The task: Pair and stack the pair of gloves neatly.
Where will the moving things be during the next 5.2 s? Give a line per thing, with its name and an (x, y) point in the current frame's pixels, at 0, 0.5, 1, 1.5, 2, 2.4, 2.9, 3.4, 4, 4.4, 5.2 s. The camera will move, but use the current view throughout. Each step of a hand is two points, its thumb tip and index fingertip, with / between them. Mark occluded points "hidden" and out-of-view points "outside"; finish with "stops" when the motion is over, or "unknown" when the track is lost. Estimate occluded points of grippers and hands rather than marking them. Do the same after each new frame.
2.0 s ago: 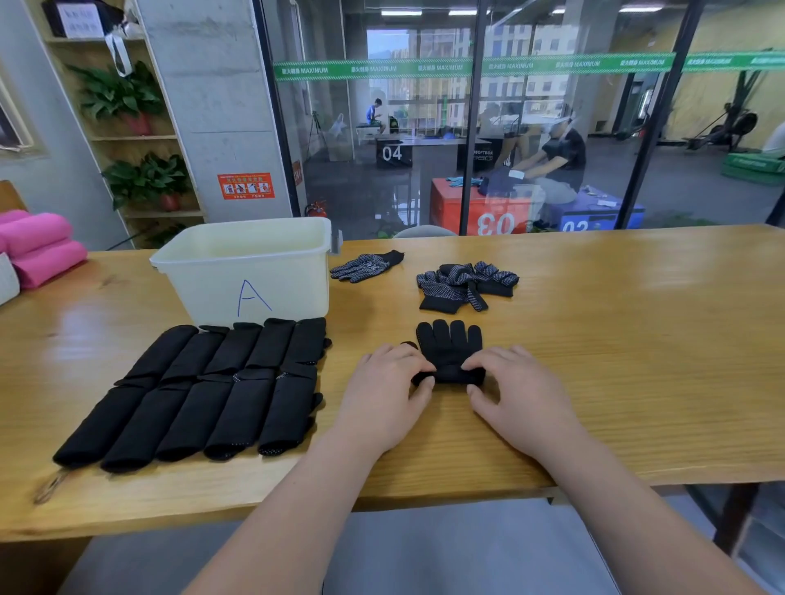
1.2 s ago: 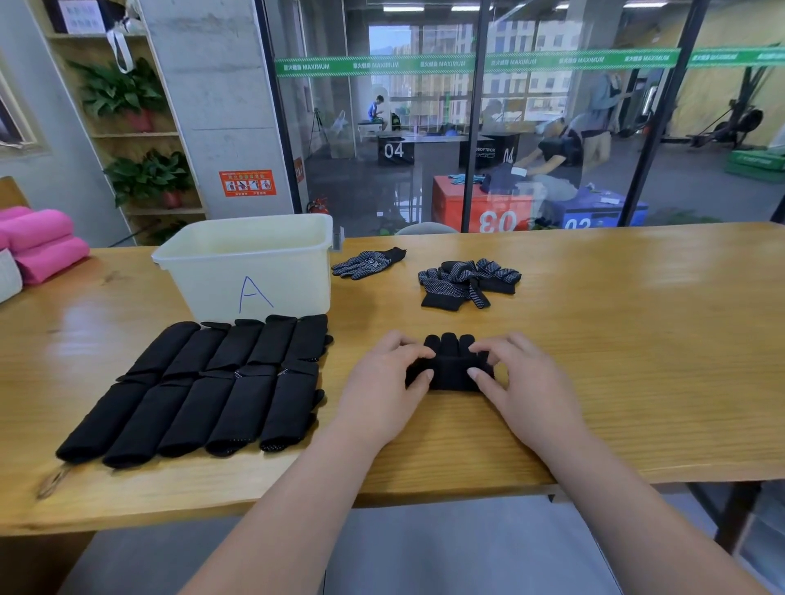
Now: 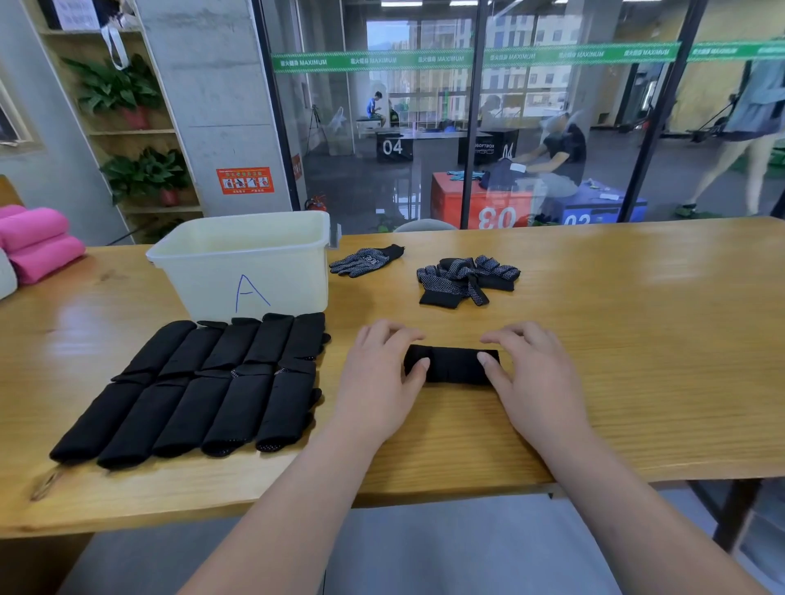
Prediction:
black pair of gloves: (451, 364) (451, 365) (442, 381) (408, 376) (358, 360) (340, 346) (337, 342) (340, 340) stops
left hand: (423, 357)/(422, 333) (435, 365)/(433, 346) (422, 365)/(425, 345) (389, 359)/(399, 332) (315, 355)/(309, 325) (320, 358)/(307, 326) (318, 354)/(307, 322) (387, 347)/(366, 312) (461, 355)/(441, 323) (452, 323)/(442, 299) (456, 329)/(448, 299)
right hand: (487, 356)/(486, 343) (477, 364)/(466, 359) (443, 392)/(436, 347) (411, 382)/(404, 340) (350, 352)/(353, 320) (332, 340)/(342, 311) (333, 332)/(340, 302) (395, 337)/(399, 308) (464, 347)/(466, 324) (471, 318)/(475, 324) (477, 301)/(482, 319)

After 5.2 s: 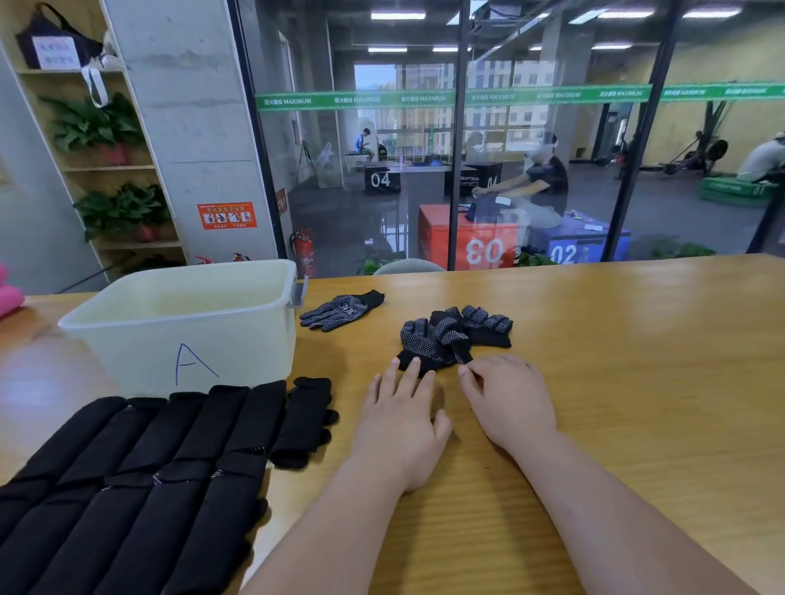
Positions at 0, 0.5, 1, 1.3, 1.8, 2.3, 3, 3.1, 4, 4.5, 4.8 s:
black dotted glove: (424, 345) (426, 362) (409, 365) (404, 367) (416, 370) (415, 370) (415, 371) (416, 371) (413, 383) (415, 389) (420, 398)
black dotted glove: (454, 336) (463, 346) (486, 362) (491, 381) (501, 414) (503, 387) (526, 301) (518, 295) (512, 396) (513, 400) (516, 413)
left hand: (442, 404)/(432, 363) (447, 403)/(435, 374) (436, 399)/(420, 393) (435, 398)/(427, 390) (433, 398)/(432, 401) (436, 400)/(430, 400) (434, 401)/(427, 405) (434, 400)/(427, 405) (451, 411)/(446, 374) (468, 428)/(451, 383) (466, 436)/(460, 393)
right hand: (466, 366)/(472, 387) (505, 353)/(508, 348) (506, 347)/(519, 369) (508, 370)/(489, 352) (490, 384)/(497, 379) (511, 340)/(507, 317) (552, 259)/(549, 250) (545, 284)/(542, 274) (493, 421)/(492, 383) (489, 423)/(495, 382) (502, 427)/(500, 386)

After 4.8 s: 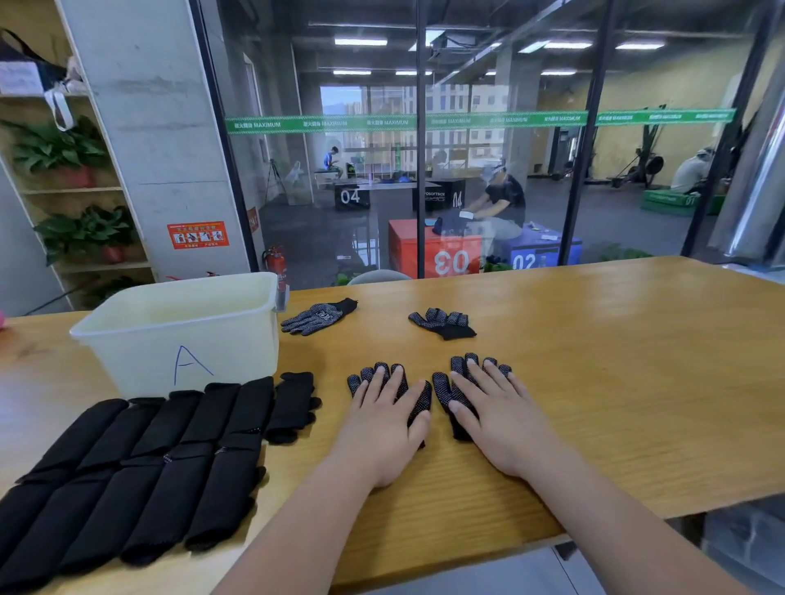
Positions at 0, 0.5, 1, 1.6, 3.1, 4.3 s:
black dotted glove: (390, 385) (392, 386) (381, 383) (424, 412) (449, 392) (442, 396)
black dotted glove: (466, 388) (466, 385) (455, 387) (461, 377) (440, 346) (444, 386)
left hand: (426, 406)/(421, 375) (412, 405)/(412, 404) (394, 394)/(394, 399) (408, 393)/(413, 398) (435, 415)/(420, 389) (440, 423)/(414, 376)
right hand: (453, 397)/(453, 368) (460, 401)/(461, 404) (449, 414)/(441, 401) (456, 415)/(462, 414) (454, 364)/(440, 352) (451, 420)/(442, 410)

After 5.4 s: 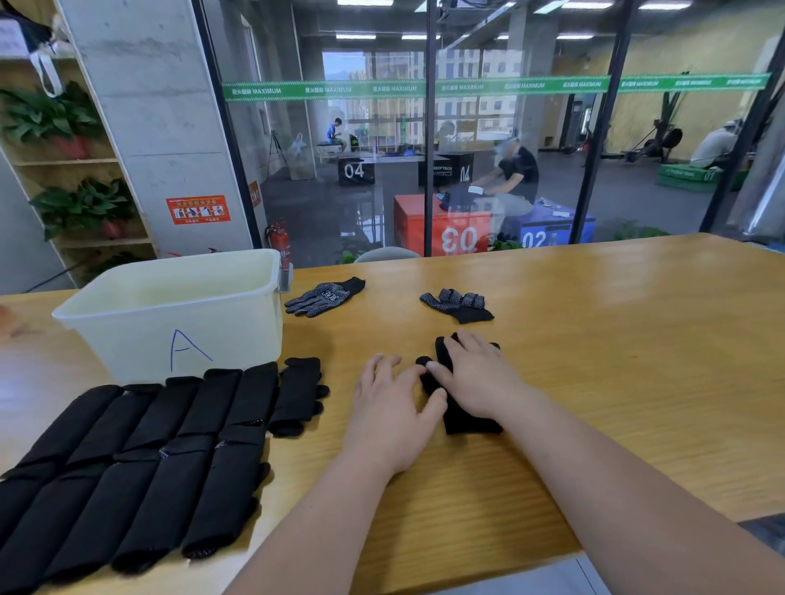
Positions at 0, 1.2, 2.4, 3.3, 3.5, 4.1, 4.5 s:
black dotted glove: (462, 404) (466, 408) (452, 386) (458, 391) (459, 391) (455, 387) (457, 399)
black dotted glove: (459, 393) (464, 397) (452, 376) (457, 382) (458, 382) (454, 380) (456, 393)
left hand: (441, 387)/(427, 365) (444, 394)/(427, 368) (440, 409)/(444, 400) (436, 401)/(439, 394) (449, 412)/(443, 393) (435, 400)/(437, 377) (436, 393)/(436, 373)
right hand: (432, 359)/(449, 334) (480, 397)/(478, 365) (469, 422)/(473, 398) (479, 405)/(478, 404) (478, 403)/(479, 407) (477, 406)/(472, 384) (482, 395)/(477, 380)

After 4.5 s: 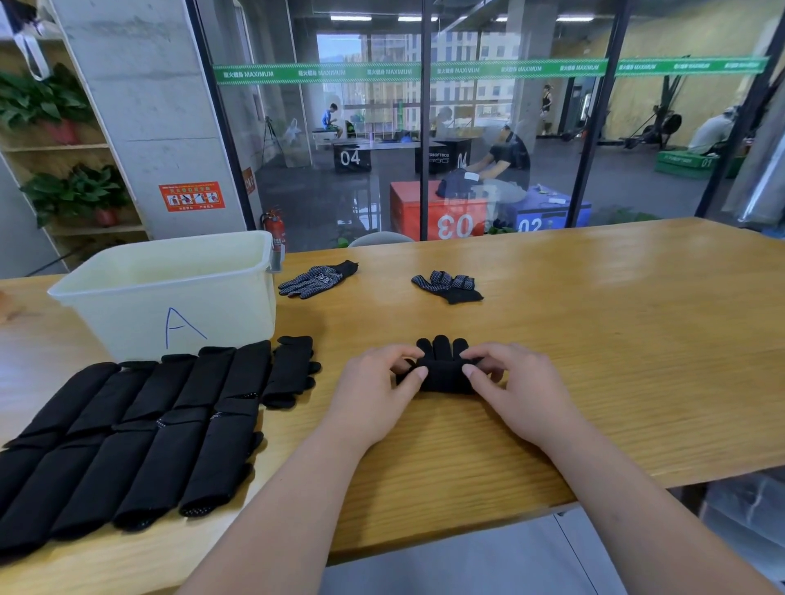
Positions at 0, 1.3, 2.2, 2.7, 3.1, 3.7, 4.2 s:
black dotted glove: (443, 372) (444, 366) (453, 370) (441, 382) (433, 383) (432, 385) (428, 395)
black dotted glove: (443, 367) (444, 363) (453, 368) (441, 380) (433, 381) (431, 383) (428, 394)
left hand: (422, 366)/(423, 348) (418, 365)/(419, 340) (437, 382)/(433, 346) (427, 372)/(422, 342) (410, 360)/(409, 338) (408, 361)/(406, 342) (383, 398)/(382, 359)
right hand: (467, 368)/(462, 354) (469, 371)/(464, 341) (479, 365)/(466, 354) (453, 377)/(447, 356) (441, 388)/(427, 351) (435, 382)/(422, 347) (438, 400)/(420, 365)

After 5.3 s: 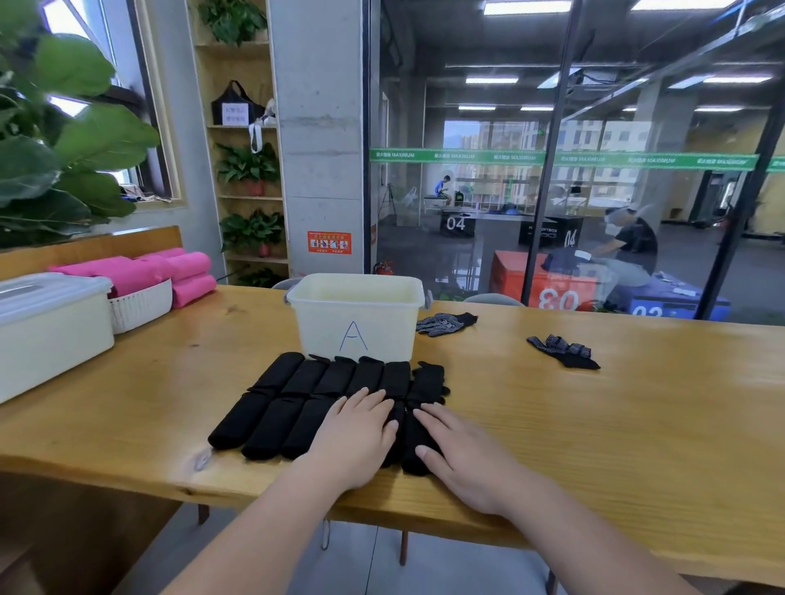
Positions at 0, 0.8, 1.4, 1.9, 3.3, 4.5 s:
black dotted glove: (417, 442) hidden hidden hidden (425, 419) (425, 419)
black dotted glove: (417, 439) hidden hidden hidden (425, 419) (425, 419)
black dotted glove: (445, 323) (445, 323) (445, 323) (445, 323) (512, 362) (590, 395)
black dotted glove: (565, 352) (565, 352) (565, 352) (565, 352) (577, 355) (604, 412)
left hand: (392, 414)/(392, 391) (471, 412)/(460, 383) (529, 388)/(515, 366) (511, 356)/(490, 341) (542, 395)/(528, 376) (571, 387)/(570, 391)
right hand: (420, 443)/(418, 404) (488, 421)/(484, 392) (549, 384)/(555, 365) (556, 365)/(568, 356) (576, 370)/(574, 376) (612, 438)/(597, 432)

